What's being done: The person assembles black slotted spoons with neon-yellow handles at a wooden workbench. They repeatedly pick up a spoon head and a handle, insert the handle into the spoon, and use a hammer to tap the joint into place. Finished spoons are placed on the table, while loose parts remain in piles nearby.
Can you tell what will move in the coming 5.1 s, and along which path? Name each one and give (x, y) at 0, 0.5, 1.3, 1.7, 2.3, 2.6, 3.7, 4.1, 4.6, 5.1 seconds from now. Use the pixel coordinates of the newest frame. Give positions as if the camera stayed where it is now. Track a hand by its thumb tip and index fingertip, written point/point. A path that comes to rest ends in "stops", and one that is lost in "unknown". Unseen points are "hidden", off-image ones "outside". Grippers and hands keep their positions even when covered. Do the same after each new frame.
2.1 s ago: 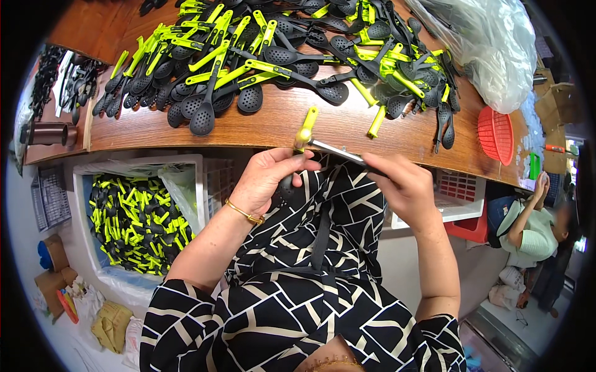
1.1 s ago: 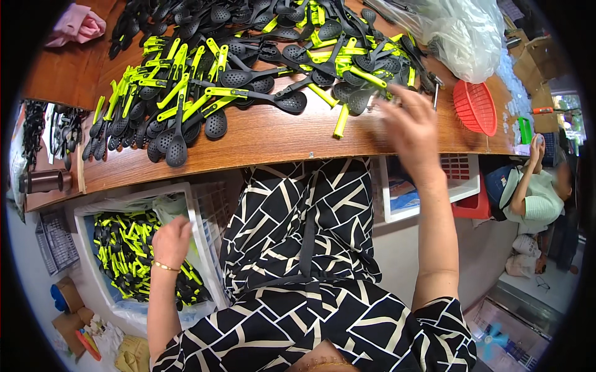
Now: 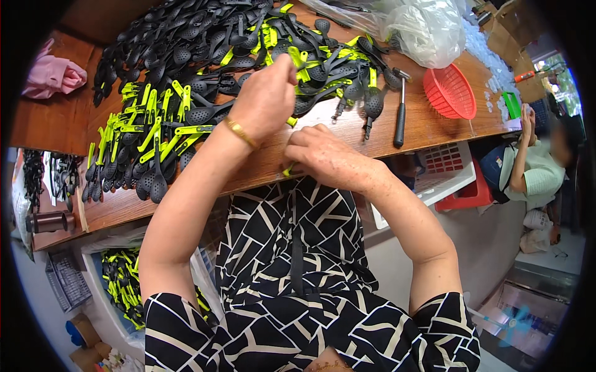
black slotted spoon head: (284, 79) (269, 148) (276, 193) (255, 193) (254, 190) (255, 190) (258, 190) (258, 190) (265, 189) (260, 185)
neon-yellow handle piece: (291, 169) (313, 125) (300, 164) (276, 150) (272, 144) (273, 145) (274, 141) (273, 139) (274, 129) (269, 131)
neon-yellow handle piece: hidden hidden hidden hidden hidden hidden hidden (315, 83) (285, 121) (299, 111)
left hand: (286, 81)/(289, 77) (282, 149)/(285, 136) (284, 180)/(295, 169) (267, 174)/(270, 166) (268, 162)/(271, 158) (269, 163)/(271, 158) (270, 162)/(273, 154) (269, 161)/(274, 153) (272, 154)/(276, 145) (267, 155)/(269, 147)
right hand: (302, 170)/(293, 163) (314, 130)/(307, 120) (308, 168)/(297, 160) (332, 102)/(330, 92) (358, 80)/(350, 70) (318, 88)/(313, 81) (304, 81)/(302, 78) (317, 88)/(315, 71) (285, 129)/(293, 95) (300, 78)/(300, 69)

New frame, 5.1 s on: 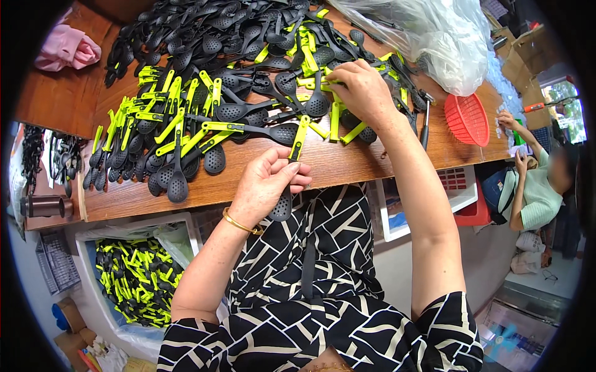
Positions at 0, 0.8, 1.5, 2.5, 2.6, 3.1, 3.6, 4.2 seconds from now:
black slotted spoon head: (285, 193) (286, 193) (287, 191) (268, 195) (268, 196) (270, 193) (265, 194) (267, 175)
neon-yellow handle piece: (300, 139) (303, 140) (302, 139) (281, 141) (284, 144) (284, 141) (281, 141) (274, 118)
neon-yellow handle piece: hidden hidden hidden hidden hidden hidden (323, 56) (298, 104)
left hand: (296, 163)/(297, 155) (298, 163)/(302, 157) (298, 163)/(300, 156) (277, 165)/(281, 160) (278, 166)/(283, 161) (280, 164)/(284, 158) (276, 164)/(281, 158) (273, 142)/(280, 134)
right hand: (333, 88)/(333, 79) (340, 80)/(331, 67) (327, 75)/(330, 71) (344, 64)/(334, 61) (335, 72)/(327, 70) (333, 78)/(328, 74) (324, 49)/(321, 52) (298, 105)/(291, 89)

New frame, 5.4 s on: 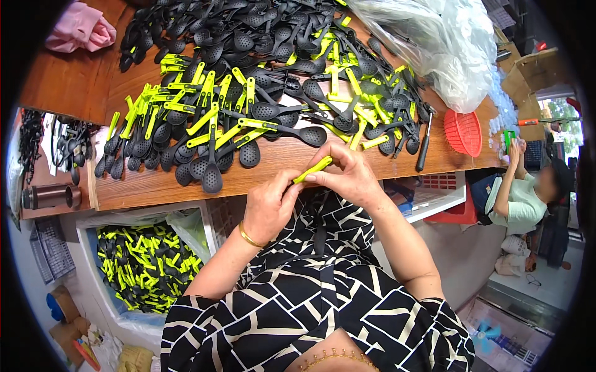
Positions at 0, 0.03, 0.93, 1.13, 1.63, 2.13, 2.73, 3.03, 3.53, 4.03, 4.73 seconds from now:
small hammer with black grip: (426, 138) (426, 138) (426, 138) (426, 138) (443, 139) (328, 196) (339, 188) (333, 190) (424, 127) (431, 128) (425, 136)
black slotted spoon head: (281, 193) (281, 194) (278, 219) (277, 219) (281, 217) (276, 218) (277, 217) (275, 218) (187, 262) hidden hidden
neon-yellow handle piece: (313, 172) (312, 172) (296, 197) (296, 186) (295, 173) (292, 171) (291, 173) (290, 173) (200, 234) hidden hidden
neon-yellow handle piece: (313, 169) (312, 169) (297, 196) (297, 185) (296, 172) (293, 170) (291, 172) (291, 172) (200, 233) hidden hidden
left hand: (298, 185)/(297, 176) (296, 185)/(294, 175) (287, 210)/(296, 208) (288, 207)/(293, 203) (290, 196)/(297, 193) (288, 195)/(296, 194) (288, 195)/(295, 193) (287, 195)/(294, 194) (198, 250)/(195, 244) (226, 234)/(227, 234) (301, 166)/(302, 161)
right hand: (309, 179)/(315, 167) (308, 180)/(315, 169) (313, 200)/(304, 195) (370, 154)/(373, 143) (439, 151)/(439, 144) (347, 206)/(341, 191) (352, 200)/(348, 187) (347, 201)/(342, 189) (426, 141)/(422, 133) (431, 134)/(429, 131) (412, 132)/(412, 120)

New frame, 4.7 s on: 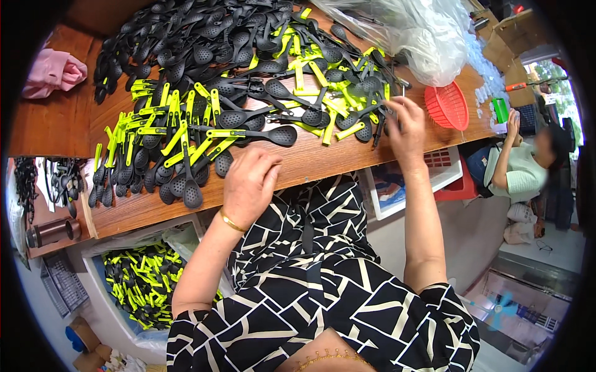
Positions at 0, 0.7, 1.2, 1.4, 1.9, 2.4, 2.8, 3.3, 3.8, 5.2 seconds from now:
black slotted spoon head: (287, 95) (285, 93) (289, 79) (270, 98) (259, 146) (277, 179) (272, 186) (266, 186) (266, 189) (255, 219)
neon-yellow handle piece: (330, 127) (328, 122) (335, 111) (323, 124) (311, 145) (332, 162) (316, 167) (309, 167) (307, 169) (244, 182)
left hand: (276, 168)/(276, 162) (301, 107)/(302, 102) (286, 86)/(289, 81) (275, 95)/(275, 89) (265, 145)/(262, 130) (281, 184)/(287, 171) (282, 183)/(288, 167) (275, 183)/(281, 168) (277, 186)/(283, 172) (253, 202)/(260, 199)
right hand: (390, 115)/(388, 102) (335, 124)/(335, 118) (337, 117)/(334, 108) (322, 129)/(319, 119) (306, 152)/(298, 135) (324, 167)/(320, 155) (311, 177)/(310, 167) (307, 177)/(306, 167) (303, 180)/(305, 167) (248, 199)/(249, 192)

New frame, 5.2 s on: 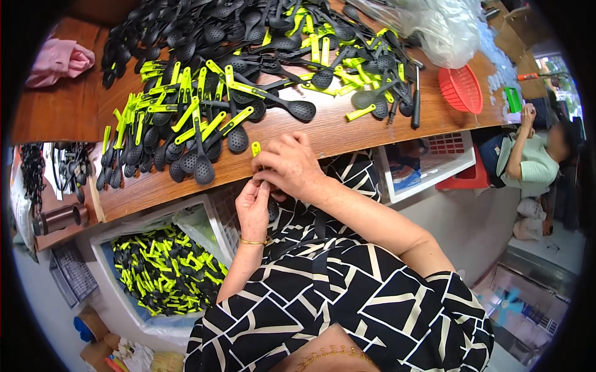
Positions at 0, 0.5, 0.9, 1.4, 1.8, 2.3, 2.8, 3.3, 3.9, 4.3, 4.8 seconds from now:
black slotted spoon head: (267, 197) (272, 203) (282, 199) (277, 200) (278, 202) (275, 196) (262, 209) hidden hidden hidden hidden
neon-yellow handle piece: (257, 158) (269, 163) (280, 152) (277, 154) (278, 160) (277, 155) (287, 179) hidden hidden hidden hidden
neon-yellow handle piece: hidden hidden (353, 85) (308, 122) (277, 161) (278, 153) (287, 176) hidden hidden hidden hidden
black slotted spoon with yellow handle: (271, 97) (271, 97) (271, 97) (271, 97) (271, 97) (271, 97) (271, 97) (270, 98) (274, 126) (268, 153) (275, 144)
left hand: (266, 180)/(273, 177) (272, 189)/(274, 178) (283, 176)/(288, 171) (279, 178)/(282, 173) (279, 176)/(285, 173) (277, 173)/(283, 171) (277, 196)/(271, 184) (205, 296)/(208, 298) (204, 218)/(203, 208) (270, 142)/(264, 124) (280, 139)/(282, 132)
right hand: (261, 176)/(262, 167) (314, 115)/(311, 106) (358, 84)/(357, 77) (316, 127)/(307, 118) (284, 165)/(281, 157) (282, 162)/(267, 143) (282, 189)/(278, 181) (304, 119)/(303, 104) (303, 139)/(296, 127) (320, 128)/(318, 114) (350, 63)/(352, 58)

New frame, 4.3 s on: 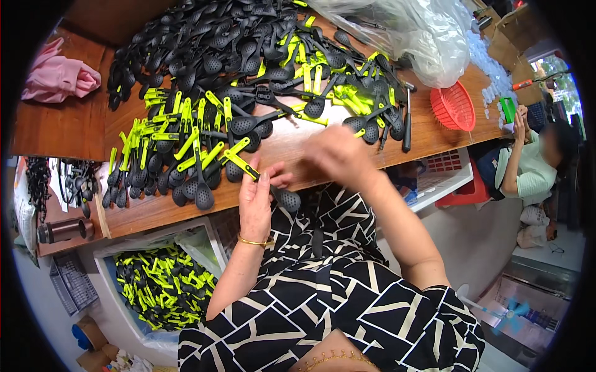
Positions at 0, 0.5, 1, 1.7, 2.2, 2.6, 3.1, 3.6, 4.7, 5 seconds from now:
black slotted spoon with yellow handle: (264, 181) (270, 172) (277, 168) (285, 168) (282, 187) (276, 210) (272, 205) (266, 211) hidden hidden
neon-yellow handle piece: hidden hidden (323, 62) (296, 135) (284, 159) (273, 188) (267, 182) (263, 187) hidden hidden
left hand: (265, 171)/(260, 153) (274, 168)/(277, 161) (281, 166)/(278, 159) (289, 167)/(286, 155) (285, 180)/(287, 176) (277, 205)/(281, 203) (275, 199)/(284, 202) (268, 205)/(272, 200) (161, 267)/(159, 265) (207, 191)/(203, 182)
right hand: (311, 157)/(310, 144) (341, 90)/(343, 85) (329, 70)/(331, 65) (294, 137)/(295, 116) (280, 166)/(282, 145) (273, 198)/(267, 165) (272, 193)/(275, 166) (269, 203)/(271, 191) (324, 70)/(323, 68) (323, 78)/(326, 76)

